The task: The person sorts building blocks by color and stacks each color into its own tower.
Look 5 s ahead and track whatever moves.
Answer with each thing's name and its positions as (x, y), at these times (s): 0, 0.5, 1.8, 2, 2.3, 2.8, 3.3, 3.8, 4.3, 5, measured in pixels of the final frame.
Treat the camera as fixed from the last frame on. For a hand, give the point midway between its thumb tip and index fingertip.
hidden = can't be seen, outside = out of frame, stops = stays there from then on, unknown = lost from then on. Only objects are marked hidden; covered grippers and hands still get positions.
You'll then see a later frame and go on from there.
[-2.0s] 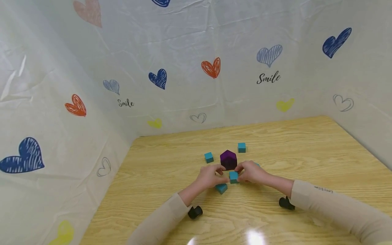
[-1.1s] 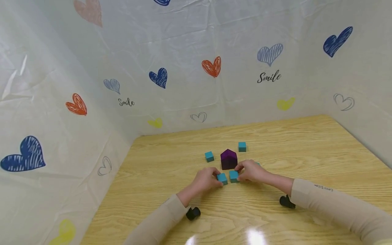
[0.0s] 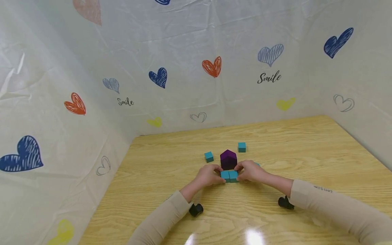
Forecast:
teal cube block: (242, 147) (242, 147) (242, 147) (242, 147) (242, 147) (242, 147) (242, 147) (244, 148) (242, 164) (237, 171)
right hand: (235, 177) (237, 178) (239, 168) (244, 153) (244, 145) (243, 147) (243, 147) (246, 149) (244, 165) (239, 172)

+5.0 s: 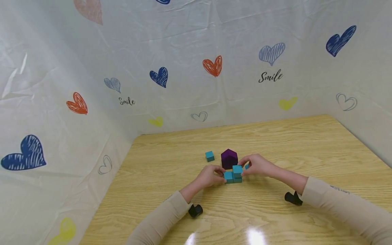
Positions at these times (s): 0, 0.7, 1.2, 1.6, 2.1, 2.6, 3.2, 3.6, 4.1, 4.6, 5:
left hand: (225, 178) (225, 178) (225, 178) (225, 178) (225, 178) (225, 178) (221, 174) (207, 157) (208, 157) (207, 159) (208, 160)

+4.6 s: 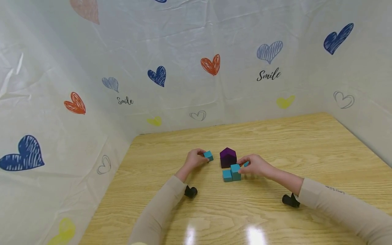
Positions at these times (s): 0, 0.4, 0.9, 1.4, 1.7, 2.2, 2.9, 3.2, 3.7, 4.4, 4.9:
teal cube block: (208, 156) (209, 157) (214, 165) (223, 170) (226, 171) stops
left hand: (206, 158) (207, 159) (212, 167) (221, 171) (225, 172) stops
right hand: (236, 170) (237, 170) (237, 170) (237, 170) (236, 170) (236, 170) (237, 170) (237, 170) (245, 161) (254, 164) (252, 165)

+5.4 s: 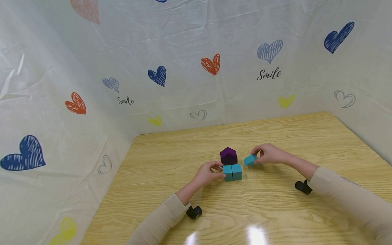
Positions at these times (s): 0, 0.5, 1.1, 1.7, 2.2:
teal triangular block: (250, 160) (244, 160) (232, 165) (229, 166) (229, 167)
right hand: (253, 161) (247, 161) (235, 165) (231, 167) (231, 168)

